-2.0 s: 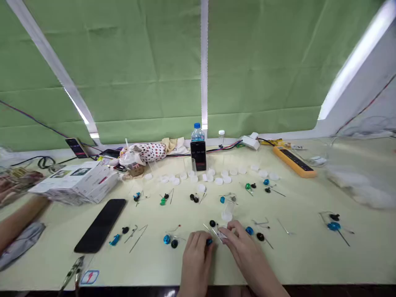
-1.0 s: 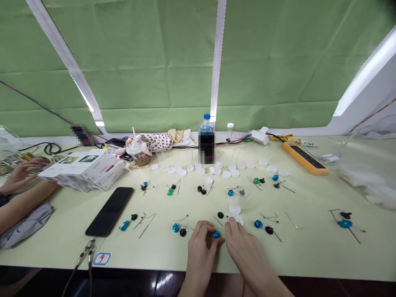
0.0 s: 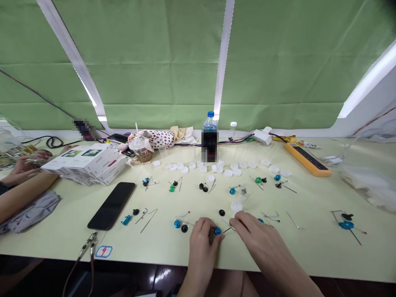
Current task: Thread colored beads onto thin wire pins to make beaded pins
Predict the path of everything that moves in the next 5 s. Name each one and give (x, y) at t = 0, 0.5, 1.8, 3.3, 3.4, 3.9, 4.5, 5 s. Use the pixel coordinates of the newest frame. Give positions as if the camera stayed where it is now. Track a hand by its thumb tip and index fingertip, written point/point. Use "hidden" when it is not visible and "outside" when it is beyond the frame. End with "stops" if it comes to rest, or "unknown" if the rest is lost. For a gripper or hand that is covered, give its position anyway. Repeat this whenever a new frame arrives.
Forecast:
bent wire pin with small beaded tip: (228, 229) (220, 227) (220, 226) (214, 217) stops
thin L-shaped metal pin: hidden hidden hidden (228, 225) (227, 228) (242, 231) (255, 233) (258, 237)
left hand: (217, 235)/(220, 231) (217, 236)/(218, 234) (216, 235)/(219, 234) (212, 229)/(215, 232) (212, 229)/(215, 232) (213, 244)/(213, 232) (223, 235)/(234, 231) (238, 230)/(239, 236)
right hand: (250, 227)/(233, 225) (239, 224)/(227, 227) (236, 221)/(226, 226) (248, 235)/(235, 235) (249, 237)/(235, 237) (253, 243)/(240, 238) (256, 244)/(255, 246) (267, 247)/(260, 248)

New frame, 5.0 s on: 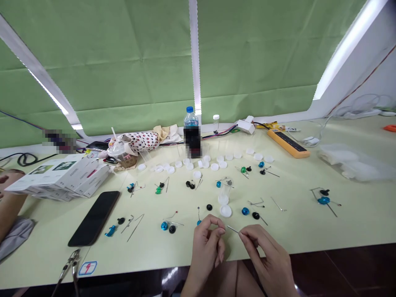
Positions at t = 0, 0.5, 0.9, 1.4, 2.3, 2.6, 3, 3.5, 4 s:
shiny blue bead: (199, 223) (199, 223) (199, 223) (199, 223) (199, 223) (200, 224) (193, 228) (193, 238) (193, 240)
bent wire pin with small beaded tip: (199, 213) (199, 213) (199, 213) (199, 213) (199, 213) (199, 214) (183, 213) (184, 222) (187, 223)
thin L-shaped metal pin: (234, 230) (230, 237) (228, 239) (224, 245) (225, 232) (222, 222) (213, 242) (204, 246) (204, 243)
left hand: (221, 224)/(222, 230) (219, 229)/(220, 235) (215, 228)/(218, 237) (209, 235)/(217, 244) (193, 231)/(194, 224) (201, 227)/(203, 221) (193, 231)/(194, 220) (197, 244)/(194, 235) (197, 245)/(196, 237)
right hand: (246, 237)/(240, 239) (243, 247)/(234, 243) (242, 254)/(232, 247) (235, 257)/(226, 251) (225, 238)/(224, 239) (223, 225)/(223, 228) (221, 248)/(218, 253) (217, 257)/(208, 255) (223, 257)/(206, 247)

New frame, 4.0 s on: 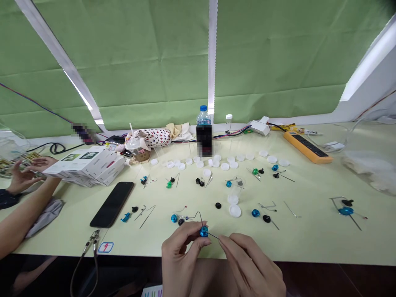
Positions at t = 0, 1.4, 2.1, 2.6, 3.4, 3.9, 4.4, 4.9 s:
shiny blue bead: (204, 232) (204, 242) hidden hidden hidden hidden hidden hidden
bent wire pin with small beaded tip: (199, 215) hidden (195, 253) (204, 264) (194, 262) (195, 264) stops
thin L-shaped metal pin: (214, 236) (215, 247) (212, 244) (217, 254) (212, 253) (212, 253) (212, 252) (213, 249)
left hand: (207, 237)/(207, 229) (204, 244)/(211, 239) (204, 241)/(210, 251) (208, 246)/(216, 256) (207, 247)/(212, 258) (205, 248)/(212, 257) (203, 247)/(211, 254) (203, 247)/(211, 253)
right hand: (233, 251)/(216, 239) (220, 247)/(219, 260) (233, 269)/(217, 245) (232, 254)/(228, 269) (234, 279)/(214, 264) unknown

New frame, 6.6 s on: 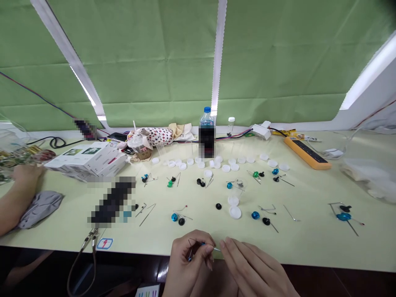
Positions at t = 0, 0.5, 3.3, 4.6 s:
shiny blue bead: (202, 243) (203, 245) (204, 242) (214, 245)
bent wire pin with small beaded tip: (191, 252) (192, 256) (198, 250) (209, 254)
thin L-shaped metal pin: (217, 249) (218, 250) (224, 250) (229, 249)
left hand: (212, 243)/(214, 252) (211, 244)/(216, 251) (214, 240)/(216, 251) (221, 246)/(225, 252)
right hand: (249, 272)/(222, 252) (234, 260)/(221, 248) (274, 250)/(252, 233) (244, 252)/(239, 264)

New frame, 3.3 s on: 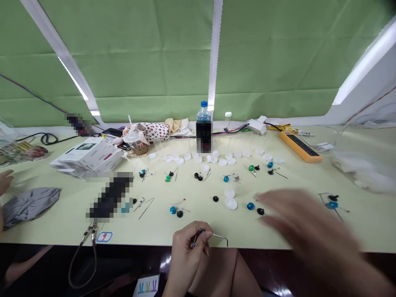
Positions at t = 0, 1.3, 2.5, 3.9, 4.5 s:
shiny blue bead: (202, 231) (211, 234) stops
bent wire pin with small beaded tip: (196, 238) (207, 242) stops
left hand: (211, 229)/(213, 239) (217, 234)/(221, 239) (220, 234)/(222, 241) (216, 233)/(221, 239) (216, 234)/(221, 240)
right hand: (267, 234)/(246, 220) (239, 238)/(234, 249) (246, 257)/(227, 240) (245, 257)/(227, 240) (240, 251)/(226, 233)

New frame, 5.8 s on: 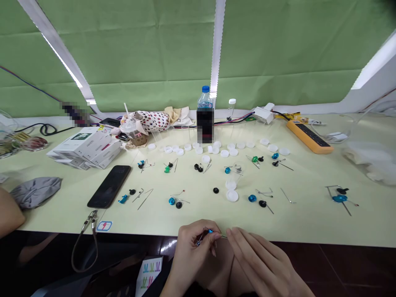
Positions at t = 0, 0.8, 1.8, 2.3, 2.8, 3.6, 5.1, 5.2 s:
shiny blue bead: (210, 231) (211, 229) (212, 230) (211, 229) (213, 231) (211, 230) (209, 204) (210, 203)
bent wire pin with small beaded tip: (202, 238) (204, 237) (202, 234) (201, 233) (203, 234) (203, 233) (201, 191) (202, 190)
left hand: (220, 230)/(222, 241) (219, 230)/(223, 235) (221, 232)/(224, 239) (221, 230)/(223, 240) (221, 235)/(224, 238) (218, 231)/(221, 237) (210, 202)/(211, 199) (209, 201)/(212, 198)
right hand: (246, 261)/(227, 242) (239, 243)/(223, 230) (238, 238)/(234, 251) (252, 257)/(229, 236) (245, 251)/(229, 234) (230, 239)/(222, 244) (221, 194)/(217, 193) (221, 194)/(217, 195)

